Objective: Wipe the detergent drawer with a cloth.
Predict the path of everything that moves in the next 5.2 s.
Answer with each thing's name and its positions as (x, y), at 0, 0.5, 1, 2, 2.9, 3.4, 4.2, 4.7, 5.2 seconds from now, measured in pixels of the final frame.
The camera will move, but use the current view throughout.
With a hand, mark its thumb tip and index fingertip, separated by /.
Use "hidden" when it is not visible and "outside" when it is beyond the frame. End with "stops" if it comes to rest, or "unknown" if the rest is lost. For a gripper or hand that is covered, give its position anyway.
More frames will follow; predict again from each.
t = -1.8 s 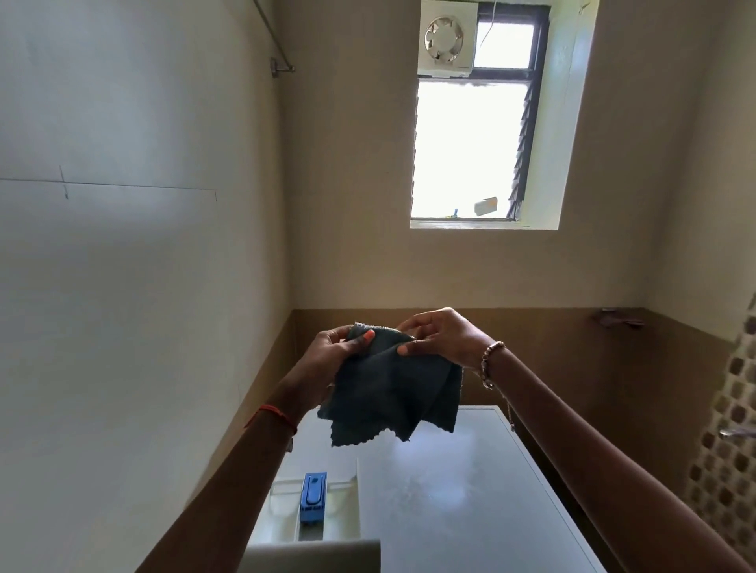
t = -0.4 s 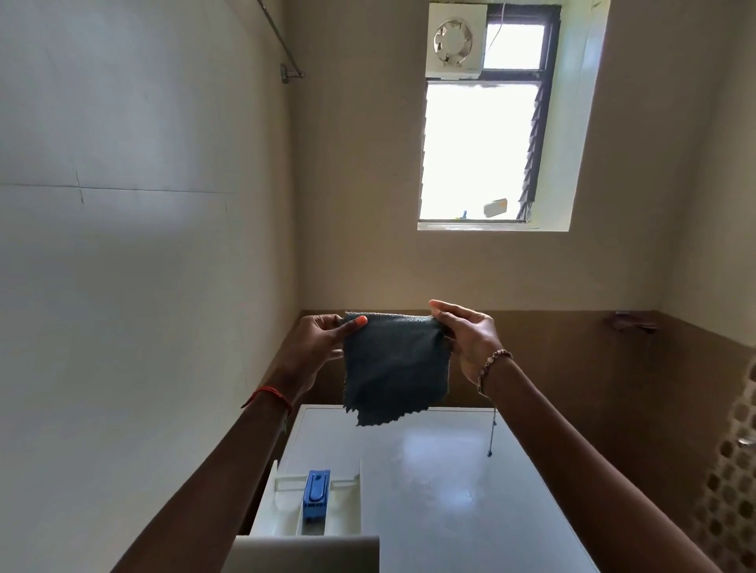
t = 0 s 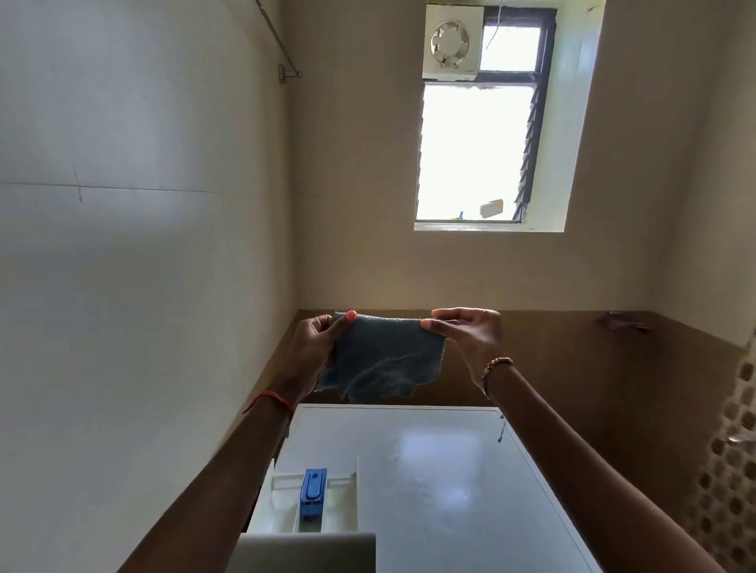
grey-blue cloth with zigzag edges: (383, 354) (383, 362) (399, 401) (415, 389) (381, 380) (372, 405) (387, 430) (399, 384) (376, 397)
left hand: (351, 313)/(354, 327) (352, 311)/(358, 322) (355, 342)/(364, 366) (412, 351)/(415, 344) (357, 323)/(361, 331) (327, 375)/(371, 348) (339, 421)/(397, 383) (360, 378)/(382, 364) (367, 362)/(374, 343)
right hand: (421, 324)/(431, 315) (423, 331)/(428, 334) (403, 350)/(397, 332) (417, 341)/(397, 315) (453, 353)/(462, 359) (454, 349)/(456, 357) (436, 350)/(439, 349) (403, 339)/(410, 334) (368, 356)/(366, 367)

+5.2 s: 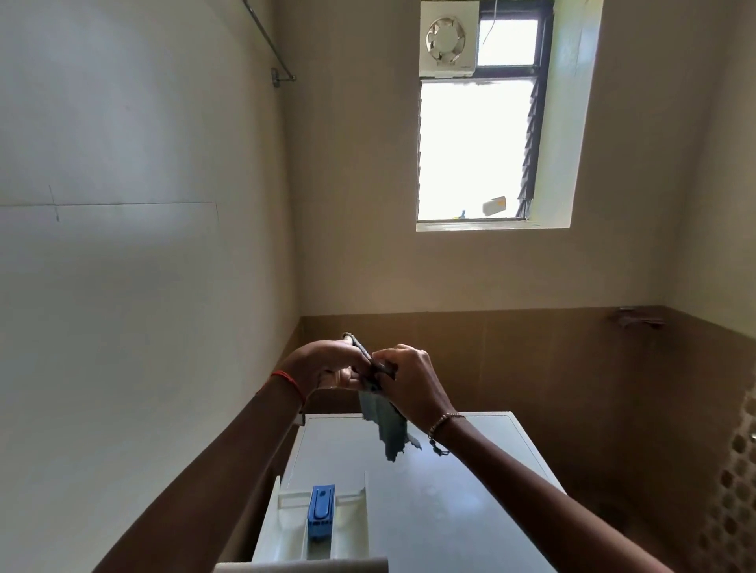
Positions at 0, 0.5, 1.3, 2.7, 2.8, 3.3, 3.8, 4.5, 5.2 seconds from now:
grey-blue cloth with zigzag edges: (384, 413) (393, 397) (409, 380) (392, 383) (390, 396) (448, 448) outside hidden hidden
left hand: (372, 377)/(379, 356) (376, 335)/(381, 347) (384, 352)/(392, 355) (361, 344)/(382, 364) (376, 369)/(380, 381) (433, 435)/(438, 434) outside unknown
right hand: (373, 370)/(372, 382) (399, 356)/(383, 355) (431, 327)/(430, 329) (416, 356)/(410, 367) (412, 364)/(399, 381) (467, 445)/(454, 437) outside unknown

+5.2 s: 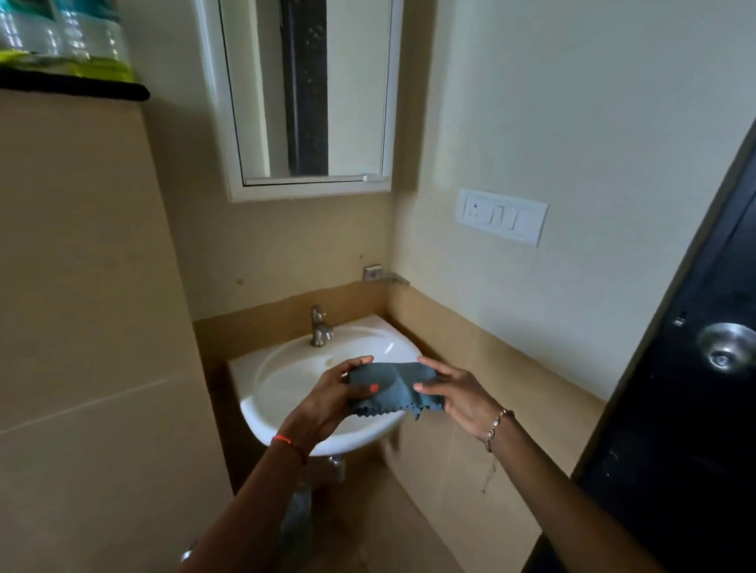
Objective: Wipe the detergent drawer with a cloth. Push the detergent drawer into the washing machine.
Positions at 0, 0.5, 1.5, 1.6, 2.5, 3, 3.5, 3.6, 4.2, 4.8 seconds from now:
grey-blue cloth with zigzag edges: (396, 388) (397, 306) (380, 281) (380, 281) hidden hidden hidden hidden hidden hidden
left hand: (376, 394)/(377, 364) (385, 311)/(385, 293) (372, 283)/(359, 274) (370, 285)/(360, 275) (210, 367)/(187, 360) unknown
right hand: (415, 395)/(413, 366) (414, 311)/(411, 296) (395, 280)/(393, 282) (395, 278)/(393, 279) (211, 358)/(205, 375) outside unknown

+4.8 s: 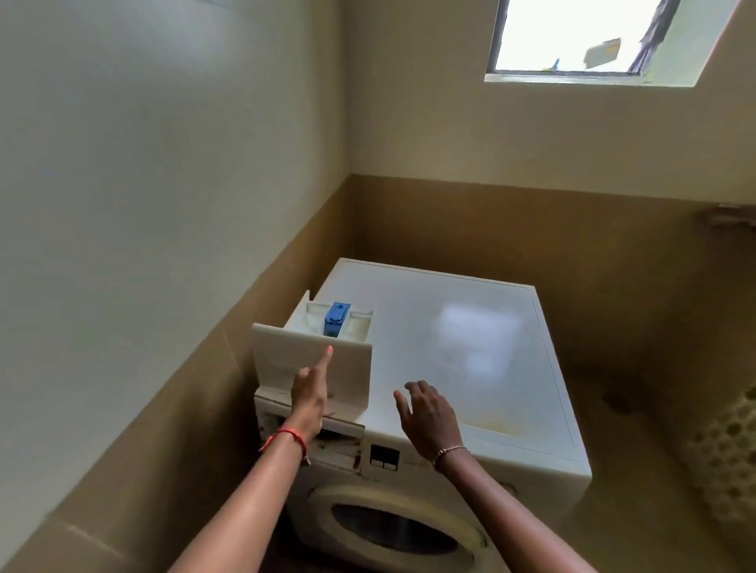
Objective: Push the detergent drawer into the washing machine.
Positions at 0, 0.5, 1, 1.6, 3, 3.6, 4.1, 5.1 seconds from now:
white detergent drawer with blue insert: (324, 346) (325, 348) (326, 347) (301, 382) (278, 515) (282, 503) (283, 494) (284, 486)
left hand: (333, 347)/(335, 369) (321, 332)/(324, 358) (328, 328)/(308, 359) (284, 388)/(284, 393) (260, 557)/(254, 543) (265, 539)/(258, 530) (266, 528)/(260, 521) (273, 510)/(255, 512)
right hand: (397, 390)/(404, 385) (389, 385)/(398, 380) (389, 391)/(397, 367) (383, 397)/(385, 369) (367, 398)/(384, 377) (367, 398)/(385, 380) stops

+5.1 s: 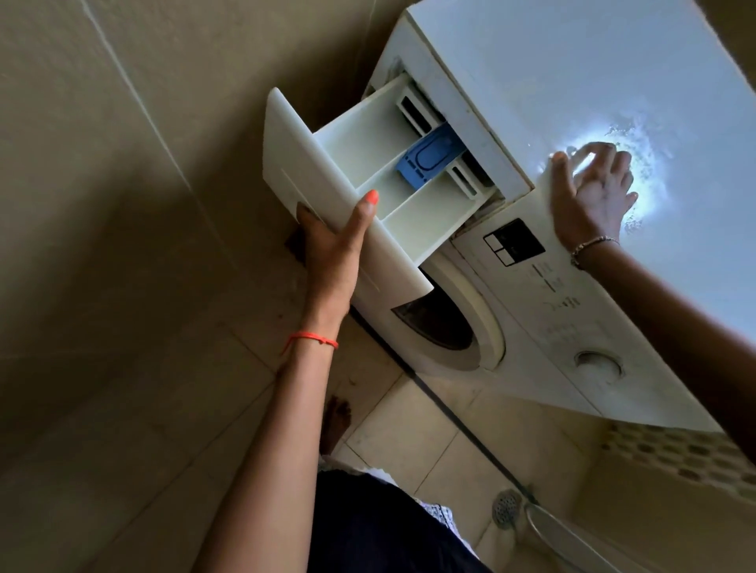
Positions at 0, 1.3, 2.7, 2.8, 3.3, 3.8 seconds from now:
white detergent drawer with blue insert: (378, 185) (439, 126) (439, 149) (442, 147) (447, 142) (431, 155)
left hand: (377, 198)/(332, 187) (483, 115)/(400, 124) (476, 115)/(406, 136) (491, 108)/(414, 136) (497, 111)/(439, 138) (470, 135)/(402, 157)

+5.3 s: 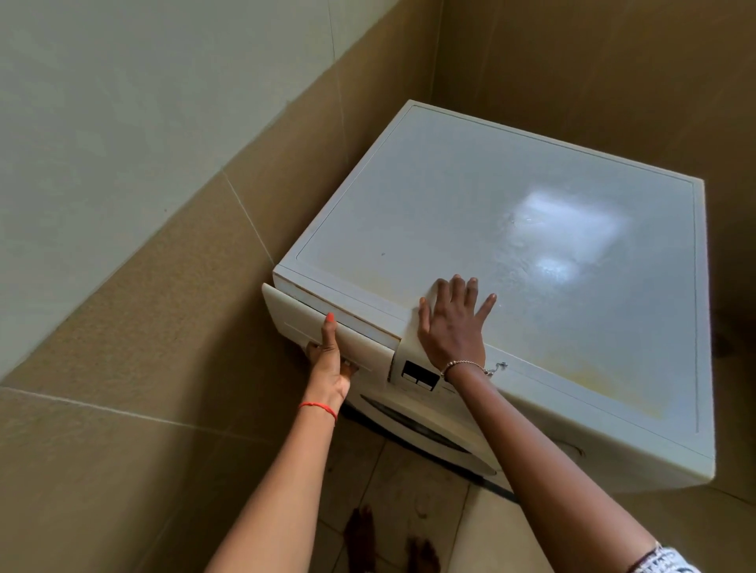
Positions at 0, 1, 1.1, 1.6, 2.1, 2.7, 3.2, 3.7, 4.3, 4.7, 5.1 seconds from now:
white detergent drawer with blue insert: (328, 337) (335, 326) (335, 327) (318, 353) (305, 377) (322, 347) (335, 325) (334, 327) (314, 329) (314, 329) hidden
left hand: (334, 319)/(328, 331) (343, 305)/(325, 325) (344, 304)/(326, 323) (315, 347)/(309, 353) (281, 395)/(286, 391) (316, 339)/(317, 344) (334, 309)/(327, 325) (343, 305)/(323, 329) (439, 299)/(426, 249) (510, 272)/(504, 216) (713, 177)/(715, 97)
right hand: (424, 302)/(439, 286) (427, 302)/(439, 285) (427, 301)/(438, 287) (428, 302)/(439, 285) (427, 304)/(439, 290) (426, 303)/(438, 279) (431, 302)/(437, 276) (437, 306)/(438, 277) (488, 302)/(492, 286) (548, 278)/(543, 241) outside/(707, 207)

